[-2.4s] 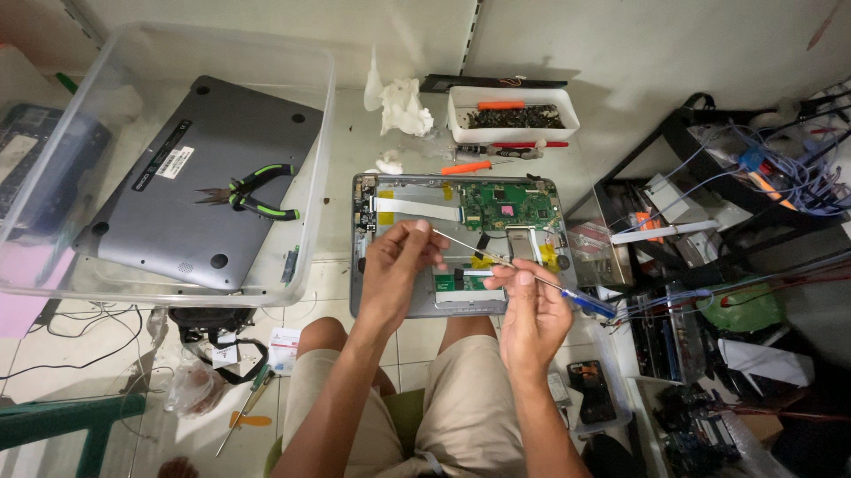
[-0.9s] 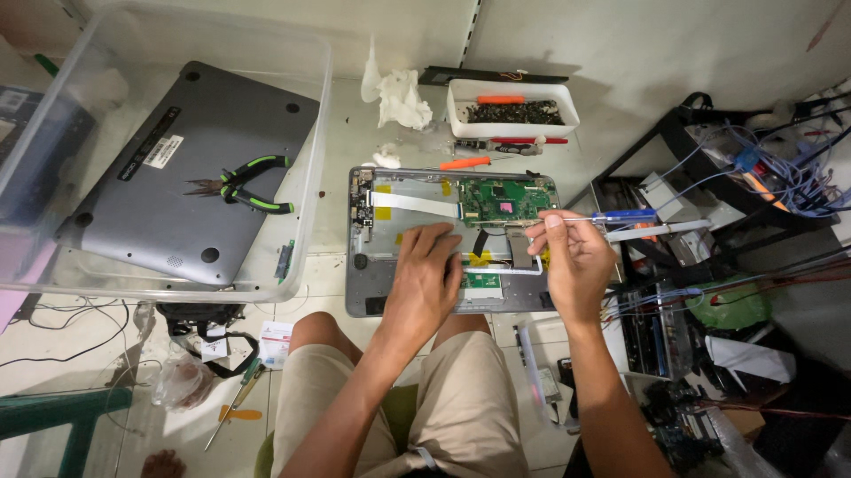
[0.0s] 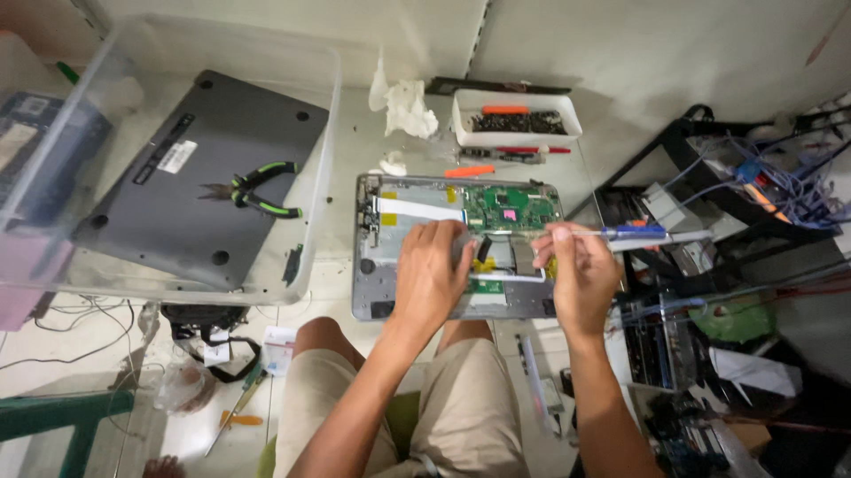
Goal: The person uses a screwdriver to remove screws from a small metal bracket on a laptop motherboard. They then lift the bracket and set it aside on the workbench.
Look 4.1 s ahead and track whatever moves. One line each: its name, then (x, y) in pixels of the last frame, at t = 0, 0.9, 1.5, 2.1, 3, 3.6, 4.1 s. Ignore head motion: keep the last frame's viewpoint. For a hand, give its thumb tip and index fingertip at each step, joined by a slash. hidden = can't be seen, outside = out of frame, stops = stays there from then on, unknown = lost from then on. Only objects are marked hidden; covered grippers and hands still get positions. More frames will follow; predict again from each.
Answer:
long screwdriver with blue handle: (572, 234) (567, 235) (573, 225) (567, 242) (543, 266) (536, 271) (540, 264)
left hand: (472, 248)/(462, 236) (472, 244)/(468, 239) (479, 249)/(481, 246) (469, 238)/(473, 235) (434, 231)/(441, 218) (433, 230)/(440, 220) (441, 233)/(448, 221)
right hand: (562, 229)/(547, 228) (566, 233)/(553, 229) (571, 222)/(558, 222) (564, 244)/(554, 236) (545, 270)/(534, 255) (530, 274)/(522, 259) (541, 268)/(529, 257)

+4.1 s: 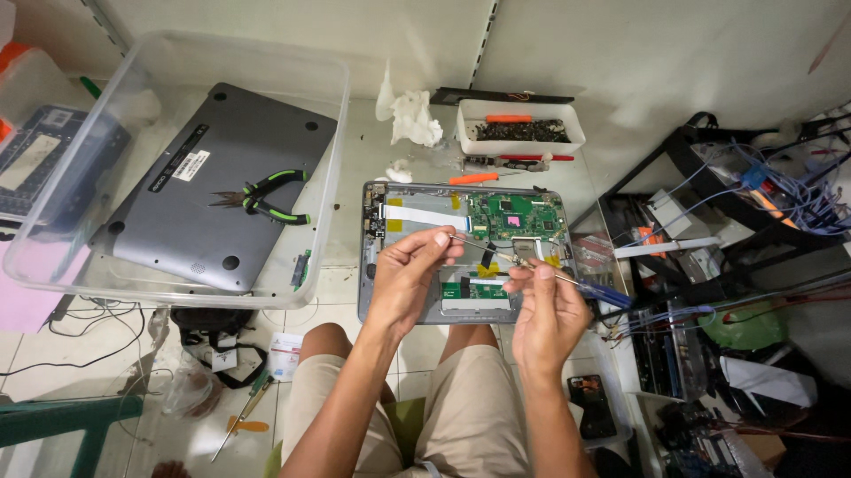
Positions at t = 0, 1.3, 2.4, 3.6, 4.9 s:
long screwdriver with blue handle: (543, 268) (565, 225) (524, 177) (522, 188) (517, 180)
left hand: (446, 238)/(452, 227) (470, 269)/(475, 250) (490, 236)/(497, 225) (461, 212)/(487, 208) (466, 207)/(487, 207)
right hand: (544, 273)/(532, 262) (555, 221)/(545, 225) (496, 187)/(522, 212) (507, 167)/(582, 169) (529, 178)/(540, 170)

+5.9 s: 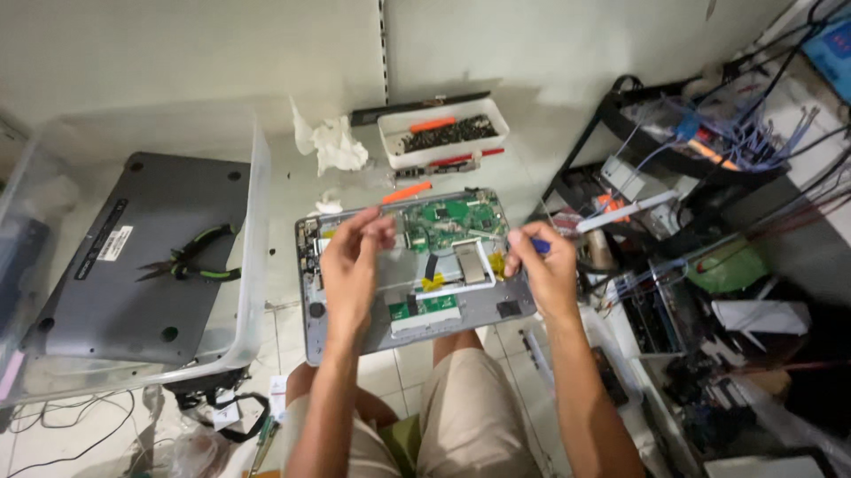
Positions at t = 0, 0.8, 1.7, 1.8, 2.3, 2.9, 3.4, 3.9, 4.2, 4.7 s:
long screwdriver with blue handle: (485, 240) (497, 312) (500, 345) (501, 343) (491, 342) (488, 351) (488, 352) (488, 358) stops
left hand: (372, 232)/(377, 211) (384, 300)/(395, 305) (419, 297)/(426, 294) (424, 291)/(430, 291) (473, 348)/(470, 341) (464, 352)/(454, 342) (465, 360)/(462, 347) stops
right hand: (512, 233)/(510, 240) (532, 320)/(534, 318) (546, 383)/(548, 371) (549, 382)/(548, 368) (538, 384)/(539, 367) (534, 406)/(543, 392) (534, 403)/(536, 386) (543, 403)/(533, 388) (536, 406)/(532, 391) (536, 416)/(532, 396)

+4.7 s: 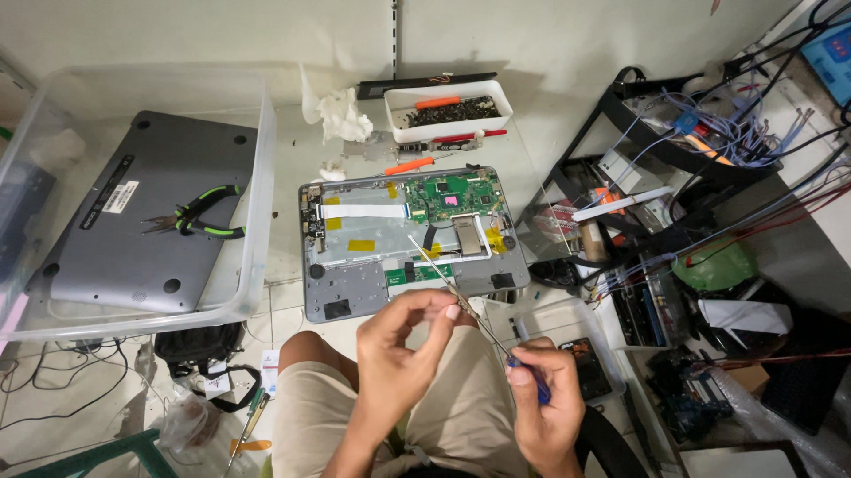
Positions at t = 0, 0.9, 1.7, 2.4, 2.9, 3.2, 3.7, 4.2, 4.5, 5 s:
long screwdriver with blue handle: (479, 320) (482, 326) (494, 321) (525, 302) (522, 309) (518, 310) (512, 301) (517, 293) (532, 271) (550, 290)
left hand: (455, 309)/(452, 302) (405, 266)/(416, 274) (410, 272)/(414, 277) (425, 278)/(428, 280) (424, 291)/(425, 303) (419, 293)/(420, 304) (414, 295)/(414, 291) (418, 279)/(420, 270) (438, 246)/(445, 248) (449, 275)/(453, 276)
right hand: (521, 374)/(519, 357) (530, 366)/(523, 356) (551, 356)/(546, 342) (586, 321)/(578, 311) (584, 322)/(572, 313) (577, 324)/(569, 315) (566, 309)/(561, 299) (566, 306)/(565, 295) (598, 290)/(584, 277) (547, 296)/(540, 287)

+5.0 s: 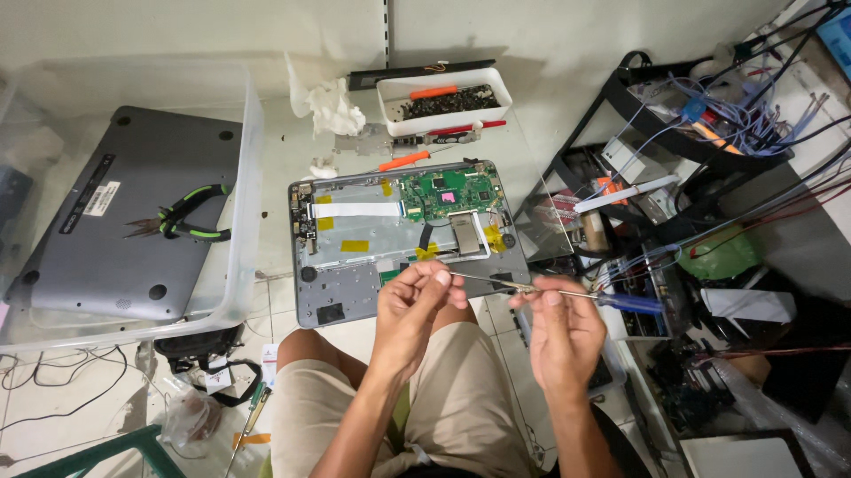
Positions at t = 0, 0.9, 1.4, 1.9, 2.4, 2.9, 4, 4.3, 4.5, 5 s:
long screwdriver with blue handle: (553, 291) (545, 285) (531, 297) (523, 282) (424, 211) (411, 233) stops
left hand: (447, 276)/(451, 277) (435, 281)/(433, 270) (429, 274)/(429, 264) (413, 274)/(421, 270) (372, 234)/(371, 233) (361, 228)/(362, 229) (293, 233)/(292, 233) stops
right hand: (550, 296)/(542, 287) (539, 292)/(528, 281) (526, 298)/(516, 286) (530, 287)/(515, 278) (409, 215)/(403, 217) (479, 155)/(473, 173) (452, 169)/(446, 161) (473, 107)/(465, 89) (467, 73)/(459, 33) (460, 80)/(456, 77)

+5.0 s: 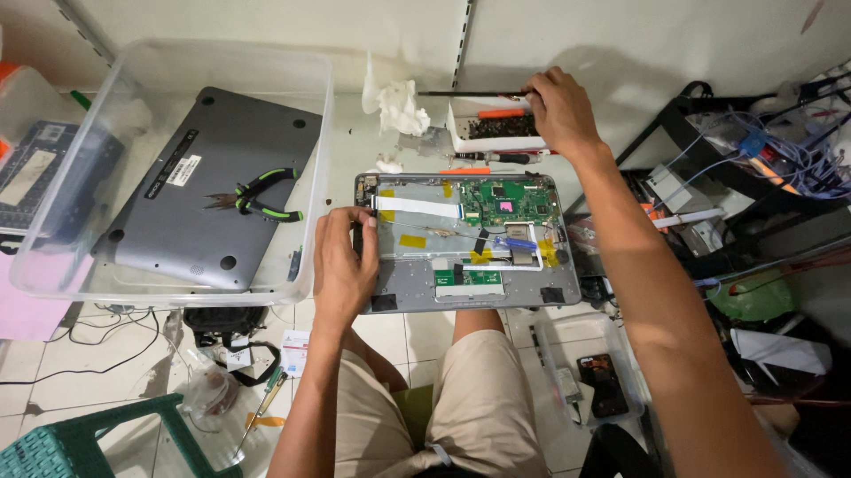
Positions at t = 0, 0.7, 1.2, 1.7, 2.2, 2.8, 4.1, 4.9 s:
long screwdriver with blue handle: (472, 238) (472, 238) (467, 234) (465, 232) (459, 241) (464, 280) (516, 302) (525, 314)
left hand: (367, 223)/(366, 223) (370, 222)/(368, 227) (364, 223)/(366, 218) (368, 223)/(364, 220) (376, 229)/(373, 229) (378, 260)/(380, 254) (427, 284)/(433, 272) (433, 286)/(442, 283)
right hand: (530, 95)/(526, 92) (539, 144)/(540, 143) (484, 239)/(485, 225) (490, 235)/(485, 237) (495, 253)/(492, 248) (495, 291)/(487, 287) (551, 315)/(544, 312) (565, 326)/(561, 323)

